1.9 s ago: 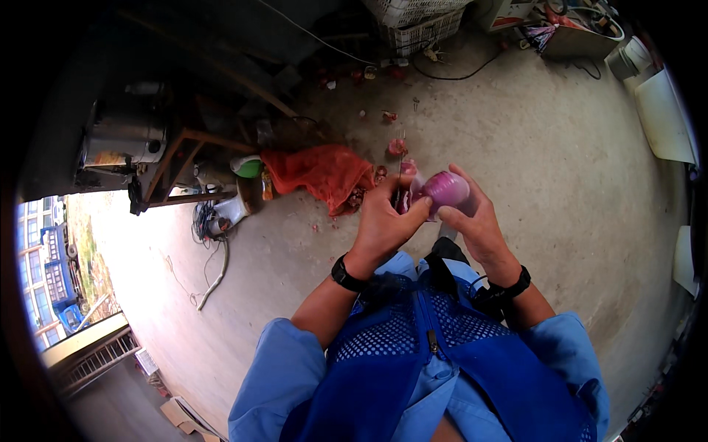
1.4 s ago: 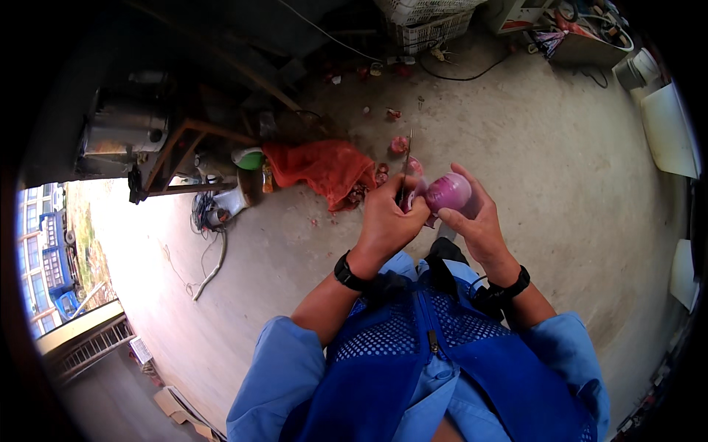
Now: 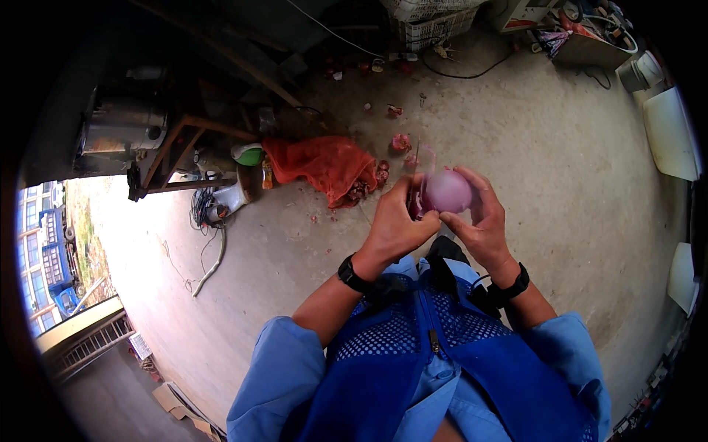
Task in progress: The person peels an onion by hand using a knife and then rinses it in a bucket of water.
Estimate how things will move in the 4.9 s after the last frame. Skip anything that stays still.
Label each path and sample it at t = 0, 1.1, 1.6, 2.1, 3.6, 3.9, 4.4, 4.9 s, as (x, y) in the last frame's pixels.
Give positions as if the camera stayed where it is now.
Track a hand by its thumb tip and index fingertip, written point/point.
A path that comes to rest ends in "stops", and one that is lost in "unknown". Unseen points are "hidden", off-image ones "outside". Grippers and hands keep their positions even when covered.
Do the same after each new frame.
red onion: (447, 192) (449, 197) (447, 196) (442, 198) (317, 277) (337, 276) (375, 280) (431, 242)
steel knife: (414, 182) (399, 185) (380, 192) (342, 193) (269, 249) (287, 261) (320, 272) (375, 215)
bunch of onion peels: (418, 199) (412, 193) (406, 209) (373, 199) (286, 233) (285, 228) (256, 239) (285, 253)
left hand: (434, 213)/(428, 181) (425, 209)/(421, 188) (408, 212)/(403, 195) (370, 204)/(363, 194) (280, 239)/(286, 227) (274, 232)/(279, 220) (245, 244)/(251, 235) (276, 252)/(284, 247)
right hand: (440, 216)/(459, 168) (450, 214)/(452, 166) (471, 183)/(439, 180) (469, 178)/(431, 186) (326, 274)/(307, 264) (350, 276)/(325, 264) (389, 285)/(361, 268) (454, 243)/(421, 221)

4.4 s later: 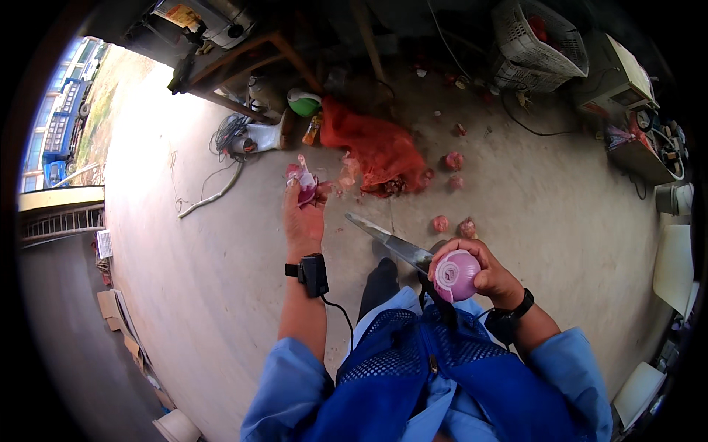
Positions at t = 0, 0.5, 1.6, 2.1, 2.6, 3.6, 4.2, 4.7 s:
red onion: (456, 275) (507, 259) (539, 134) (542, 102) (532, 128) (521, 142) (518, 136) (510, 135)
steel knife: (398, 245) (464, 214) (499, 107) (512, 81) (517, 109) (508, 129) (501, 127) (495, 125)
bunch of onion peels: (308, 183) (322, 212) (351, 165) (391, 153) (450, 147) (464, 140) (441, 122) (436, 132)
left hand: (294, 183)/(303, 177) (314, 207)/(323, 206) (349, 156)/(350, 157) (395, 148)/(395, 149) (452, 150)/(448, 146) (461, 138)/(462, 133) (437, 121)/(437, 115) (427, 135)/(424, 131)
right hand: (480, 283)/(436, 259) (535, 267)/(498, 237) (564, 131)/(530, 123) (558, 96)/(536, 97) (539, 122)/(529, 128) (527, 135)/(521, 145) (525, 126)/(518, 139) (515, 128)/(509, 138)

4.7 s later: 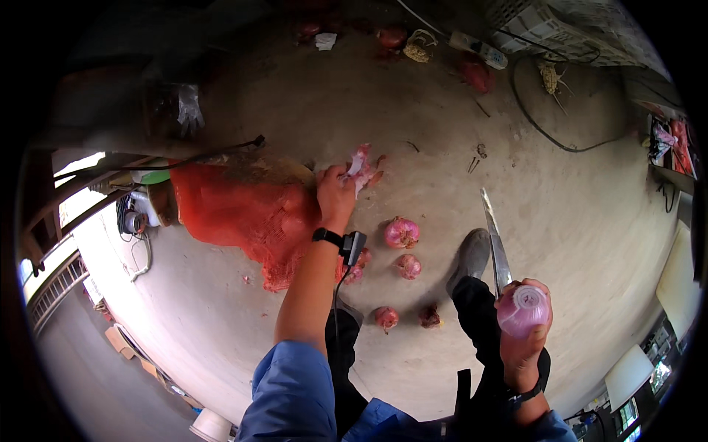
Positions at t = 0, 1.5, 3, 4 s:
red onion: (523, 311) hidden (91, 380) (70, 348)
steel knife: (496, 245) outside (90, 373) (68, 340)
bunch of onion peels: (363, 169) (260, 428) (169, 389) (114, 341)
left hand: (344, 182)/(338, 173) (260, 429)/(261, 426) (169, 391)/(170, 391) (115, 344)/(116, 343)

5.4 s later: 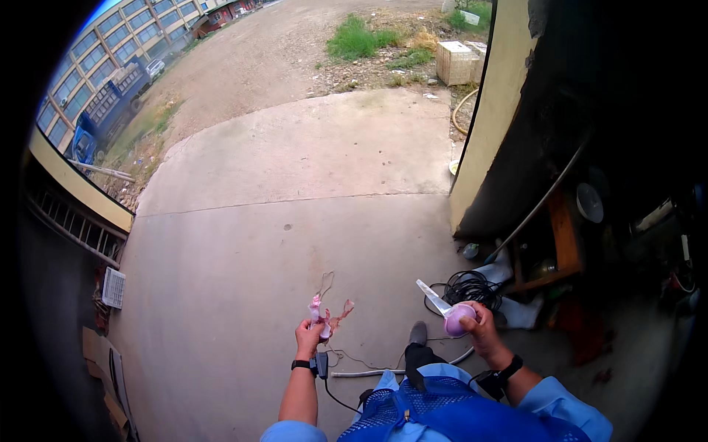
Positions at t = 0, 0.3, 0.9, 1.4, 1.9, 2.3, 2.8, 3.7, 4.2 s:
red onion: (459, 320) (477, 279) (462, 242) (495, 259) (484, 262) (454, 205) (390, 159) (415, 117) (403, 96)
steel knife: (435, 298) (458, 255) (440, 216) (467, 239) (453, 223) (431, 176) (383, 143) (334, 127) (325, 113)
bunch of onion peels: (324, 316) (300, 374) hidden hidden hidden hidden hidden hidden hidden
left hand: (323, 323)/(320, 321) (295, 375)/(290, 376) outside (345, 248)/(339, 252) (331, 256)/(327, 259) (404, 204)/(419, 222) (390, 160)/(397, 161) (338, 128)/(341, 132) (328, 113)/(331, 117)
right hand: (463, 320)/(458, 309) (479, 275)/(474, 272) (479, 236)/(466, 235) (522, 261)/(490, 246) (514, 272)/(478, 243) (472, 207)/(449, 197) (388, 158)/(394, 156) (421, 110)/(421, 117) (411, 90)/(411, 97)

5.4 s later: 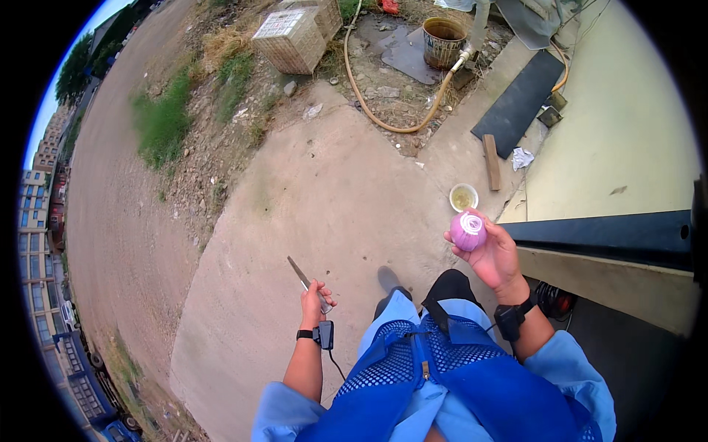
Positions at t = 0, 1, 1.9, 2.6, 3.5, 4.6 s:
red onion: (468, 231) (482, 84) (479, 32) (464, 17) (475, 26) hidden
steel knife: (306, 283) (315, 138) (346, 110) (372, 40) outside outside
left hand: (312, 279)/(321, 284) (327, 142)/(329, 146) (357, 111)/(359, 120) (383, 41)/(385, 48) outside outside
right hand: (489, 220)/(467, 208) (499, 76)/(484, 73) (490, 26)/(479, 27) (467, 10)/(465, 15) (472, 20)/(473, 25) (459, 13)/(458, 17)

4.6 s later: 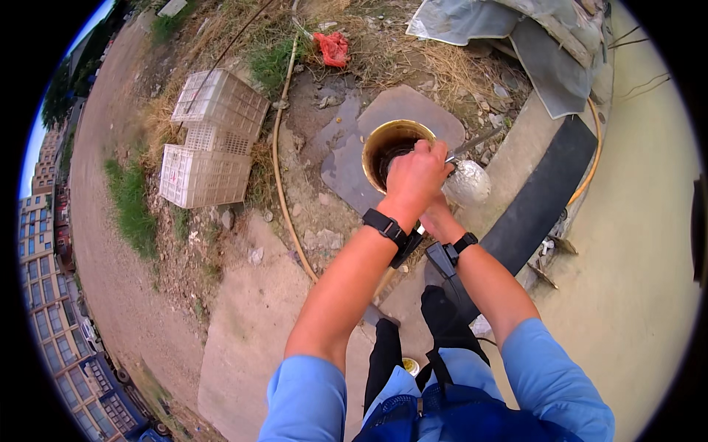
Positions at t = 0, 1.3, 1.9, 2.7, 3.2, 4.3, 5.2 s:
red onion: hidden (416, 162) (417, 171) (411, 171) (414, 174) (411, 180) (423, 174)
steel knife: (465, 148) (339, 276) (367, 219) (391, 159) (401, 159) (386, 159) (397, 146)
left hand: (449, 169)/(439, 152) (357, 275)/(362, 272) (389, 220)/(388, 213) (415, 171)/(402, 161) (420, 175)/(405, 164) (399, 179)/(398, 174) (416, 160)/(415, 163)
right hand: (411, 184)/(414, 177) (419, 151)/(416, 150) (423, 155)/(418, 155) (429, 158)/(414, 152) (430, 164)/(419, 156) (417, 176)/(411, 165) (431, 157)/(418, 160)

